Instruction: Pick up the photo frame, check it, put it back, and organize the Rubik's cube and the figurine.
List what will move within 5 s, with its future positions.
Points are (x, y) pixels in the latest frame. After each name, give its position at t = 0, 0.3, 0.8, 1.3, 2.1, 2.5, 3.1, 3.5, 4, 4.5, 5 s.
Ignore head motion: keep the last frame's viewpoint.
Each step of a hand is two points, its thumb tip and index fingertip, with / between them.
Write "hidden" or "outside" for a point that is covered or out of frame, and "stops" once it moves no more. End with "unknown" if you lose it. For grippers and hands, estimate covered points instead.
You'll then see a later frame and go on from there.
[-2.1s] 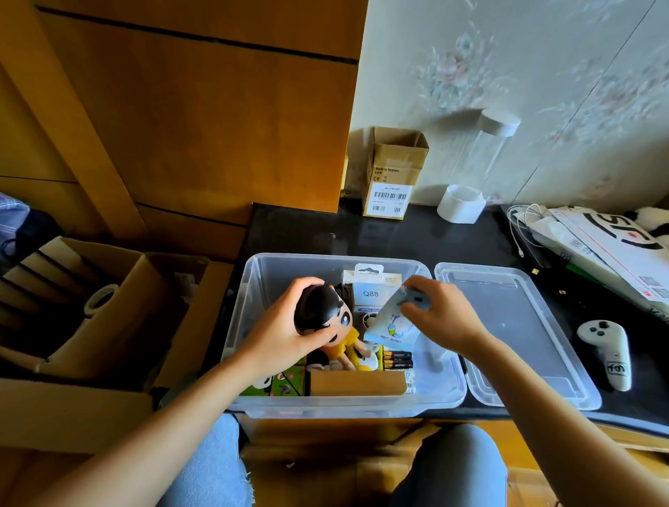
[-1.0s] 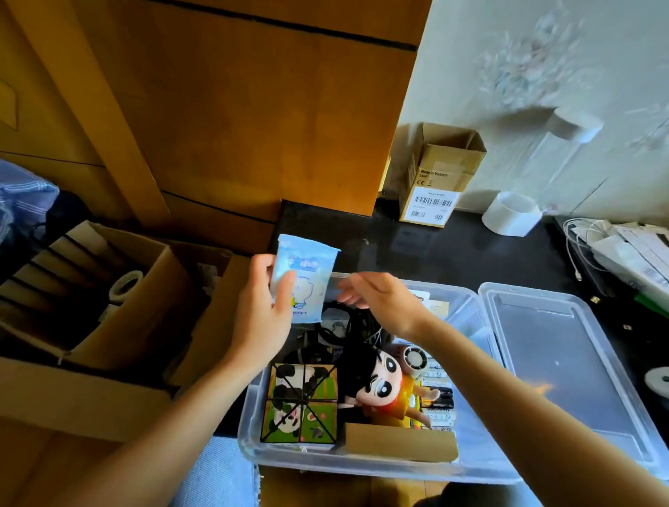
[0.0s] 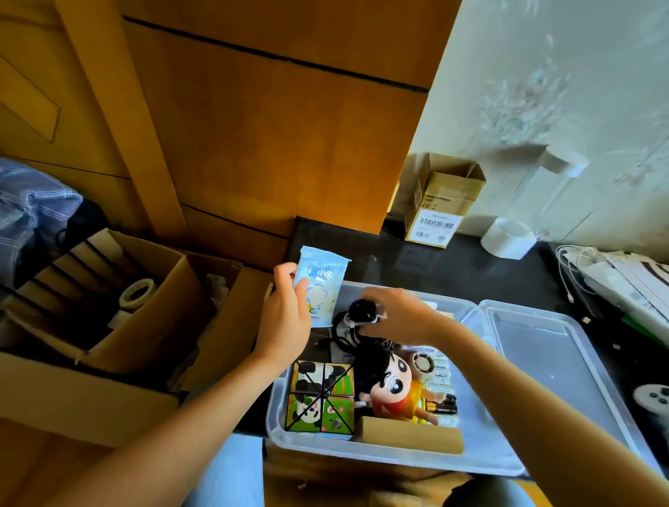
light blue wet wipes packet: (319, 285) (328, 294) (333, 297) (333, 297) (332, 296) (330, 292) (331, 298) (331, 299) (332, 297) stops
light blue wet wipes packet: hidden hidden hidden hidden hidden (351, 345) (351, 345) (351, 345) (351, 345) (343, 354) (365, 339)
small bundled black cable with white tie: (363, 313) (454, 354) (445, 401) (445, 401) (445, 401) (445, 401) hidden hidden hidden hidden hidden
large coiled black cable: (350, 335) (350, 335) (350, 335) (350, 338) (361, 336) (412, 317) (474, 385) (479, 382) stops
thin coiled black USB cable: hidden hidden hidden hidden hidden (405, 296) (465, 360) hidden hidden hidden hidden
left hand: (302, 279)/(298, 275) (313, 283)/(306, 279) (318, 286)/(315, 284) (319, 286)/(313, 282) (316, 285)/(311, 282) (313, 283)/(308, 281) (318, 287)/(311, 286) (317, 287)/(313, 283) (315, 287)/(313, 284) (321, 285)/(316, 280) (314, 283)/(309, 281)
right hand: (356, 327)/(359, 313) (442, 348)/(456, 356) (376, 313)/(375, 311) (364, 319)/(368, 313) (369, 321)/(370, 319) (417, 301)/(419, 294) (476, 353)/(474, 335) (423, 319)/(413, 312) (360, 337)/(353, 339) (346, 347)/(335, 338) (368, 327)/(359, 328)

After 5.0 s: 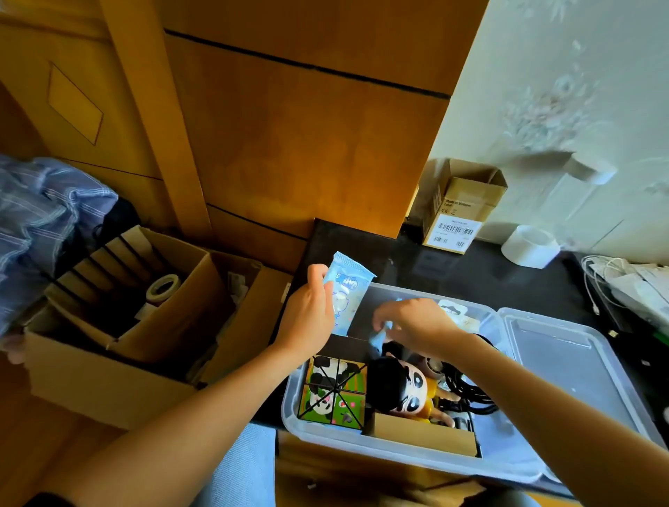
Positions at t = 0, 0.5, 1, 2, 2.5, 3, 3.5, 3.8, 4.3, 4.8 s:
light blue wet wipes packet: (346, 292) (345, 293) (366, 316) (348, 292) stops
light blue wet wipes packet: (379, 338) (411, 296) (399, 312) (353, 291) stops
black rounded object: hidden hidden hidden hidden hidden hidden (394, 331) (448, 413) stops
small clear round container: hidden (360, 340) (360, 340) (360, 340) hidden hidden hidden hidden hidden (401, 333)
left hand: (332, 281)/(327, 278) (328, 280)/(326, 277) (374, 280)/(386, 285) (348, 299)/(341, 276) stops
right hand: (382, 326)/(373, 327) (430, 288)/(429, 296) (415, 294)/(416, 301) (368, 357)/(348, 330) (372, 359)/(365, 355) (368, 362)/(371, 363) (390, 343)/(388, 320) (430, 374)/(442, 372) (348, 355)/(341, 353) (392, 320)/(380, 319)

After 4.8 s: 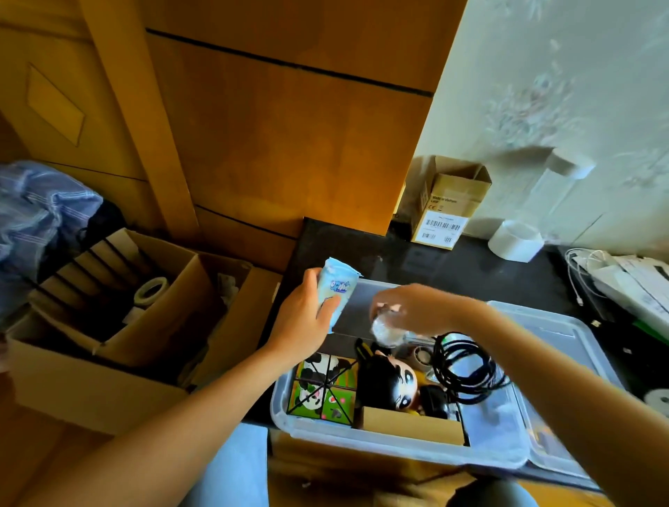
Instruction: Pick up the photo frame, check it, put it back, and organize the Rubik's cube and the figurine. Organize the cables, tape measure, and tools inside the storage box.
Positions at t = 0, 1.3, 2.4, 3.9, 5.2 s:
cartoon boy figurine: (395, 385) (395, 385) (388, 384) (336, 325) (335, 322)
light blue wet wipes packet: (340, 287) (329, 340) (332, 342) hidden hidden
yellow and black utility knife: (364, 350) (364, 350) (364, 350) (364, 350) (407, 374)
left hand: (333, 294)/(327, 275) (305, 278)/(298, 264) (304, 285)/(305, 276) (342, 308)/(351, 286) (332, 294)/(333, 274)
right hand: (381, 315)/(369, 314) (340, 337)/(349, 340) (404, 407)/(359, 359) (358, 335)/(357, 320) (424, 379)/(433, 363)

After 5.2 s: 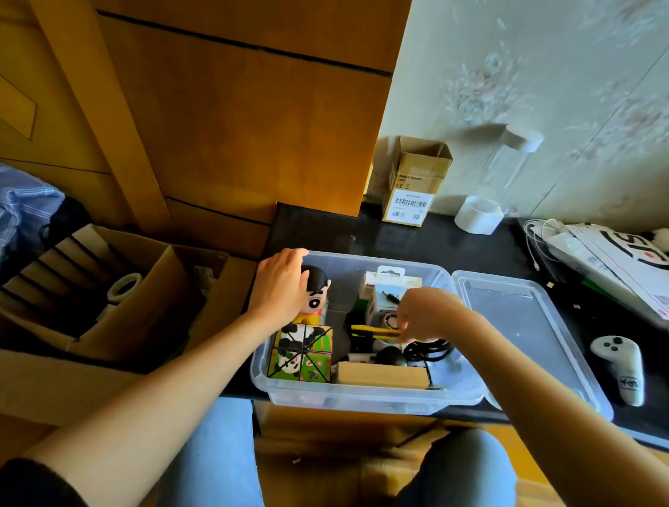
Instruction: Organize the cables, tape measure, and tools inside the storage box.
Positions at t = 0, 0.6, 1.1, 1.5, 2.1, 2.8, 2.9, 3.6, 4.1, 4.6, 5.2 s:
large coiled black cable: (430, 345) (433, 339) (435, 337) (430, 338) (430, 338) (419, 285) (409, 277) (374, 279) (363, 278) (373, 290) (363, 289)
thin coiled black USB cable: hidden (424, 318) (430, 312) (430, 281) (352, 282) (355, 280) (354, 279) (365, 280) (357, 275) (367, 286) (358, 284)
left hand: (305, 268)/(305, 249) (311, 272)/(315, 258) (386, 301)/(397, 301) (419, 284)/(408, 264) (347, 277)/(352, 264) (347, 274)/(352, 260) (347, 272)/(353, 261) (352, 256)/(375, 265) (351, 270)/(346, 272) (365, 281)/(375, 274) (357, 274)/(361, 276)
right hand: (394, 338)/(402, 324) (429, 295)/(426, 296) (441, 298)/(440, 300) (438, 269)/(430, 266) (412, 310)/(424, 319) (433, 262)/(429, 276) (423, 254)/(417, 268) (384, 260)/(377, 263) (355, 283)/(343, 308) (382, 284)/(383, 268) (378, 292)/(374, 261)

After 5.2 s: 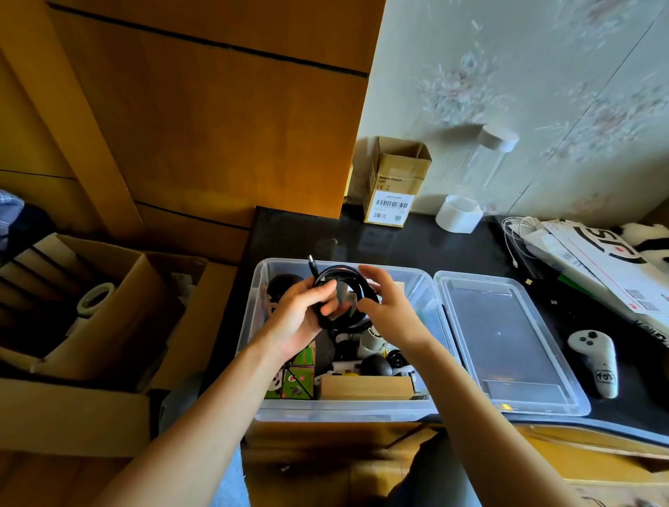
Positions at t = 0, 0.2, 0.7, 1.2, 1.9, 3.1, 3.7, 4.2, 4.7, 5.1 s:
large coiled black cable: (344, 299) (330, 299) (311, 286) (299, 284) (297, 284) (337, 304) (334, 327) (333, 337) (341, 337) (341, 334)
thin coiled black USB cable: (339, 294) (325, 294) (308, 284) (300, 284) (301, 284) (333, 301) (329, 323) (329, 332) stops
small bundled black cable with white tie: hidden hidden hidden hidden (369, 326) (416, 356) stops
left hand: (338, 284)/(341, 286) (320, 268)/(335, 265) (299, 258)/(300, 275) (294, 257)/(302, 262) (289, 255)/(294, 269) (325, 267)/(335, 282) (316, 295)/(317, 286) (332, 300)/(340, 310) (332, 329)/(331, 303) (333, 316)/(338, 307)
right hand: (359, 301)/(355, 268) (340, 303)/(334, 292) (339, 322)/(340, 327) (335, 334)/(325, 323) (371, 313)/(368, 304) (344, 300)/(340, 306) (349, 313)/(357, 319) (344, 313)/(352, 307) (355, 333)/(353, 323) (359, 322)/(354, 315)

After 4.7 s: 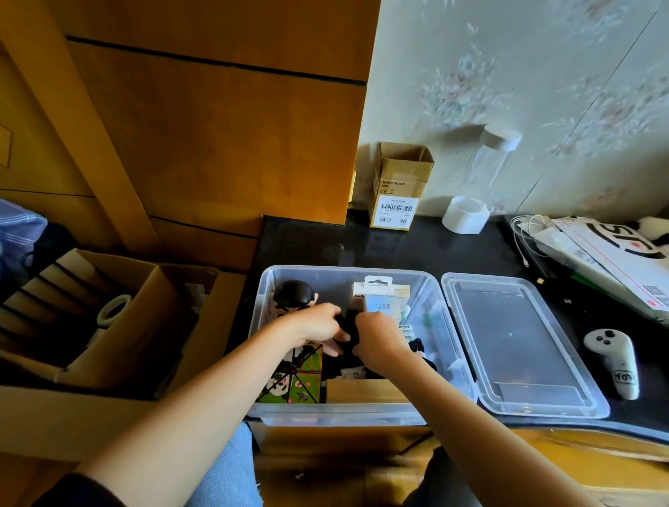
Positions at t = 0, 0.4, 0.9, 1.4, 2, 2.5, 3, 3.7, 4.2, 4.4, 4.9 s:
small bundled black cable with white tie: (402, 364) (402, 364) (402, 364) (402, 364) hidden hidden (411, 332) (338, 324) (335, 320) (331, 318) (321, 300)
large coiled black cable: (343, 340) (342, 337) (349, 342) (356, 346) (344, 366) stops
small bundled black cable with white tie: (421, 353) (421, 353) (421, 353) (421, 353) (421, 374) (419, 377) (434, 321) (363, 341) (364, 348) (363, 353) (356, 352)
left hand: (338, 333)/(337, 308) (339, 320)/(344, 311) (365, 349)/(337, 302) (359, 345)/(337, 300) (335, 301)/(339, 316) (342, 329)/(349, 327) (326, 317)/(338, 328) (350, 320)/(345, 327) (337, 315)/(341, 316) (335, 311)/(340, 314) (322, 295)/(326, 297)
right hand: (361, 336)/(359, 327) (365, 326)/(360, 319) (412, 304)/(404, 308) (427, 326)/(421, 326) (406, 357)/(406, 346) (402, 353)/(405, 333) (411, 308)/(427, 299) (341, 323)/(354, 302) (354, 326)/(352, 317) (354, 329)/(343, 308) (339, 329)/(330, 316)

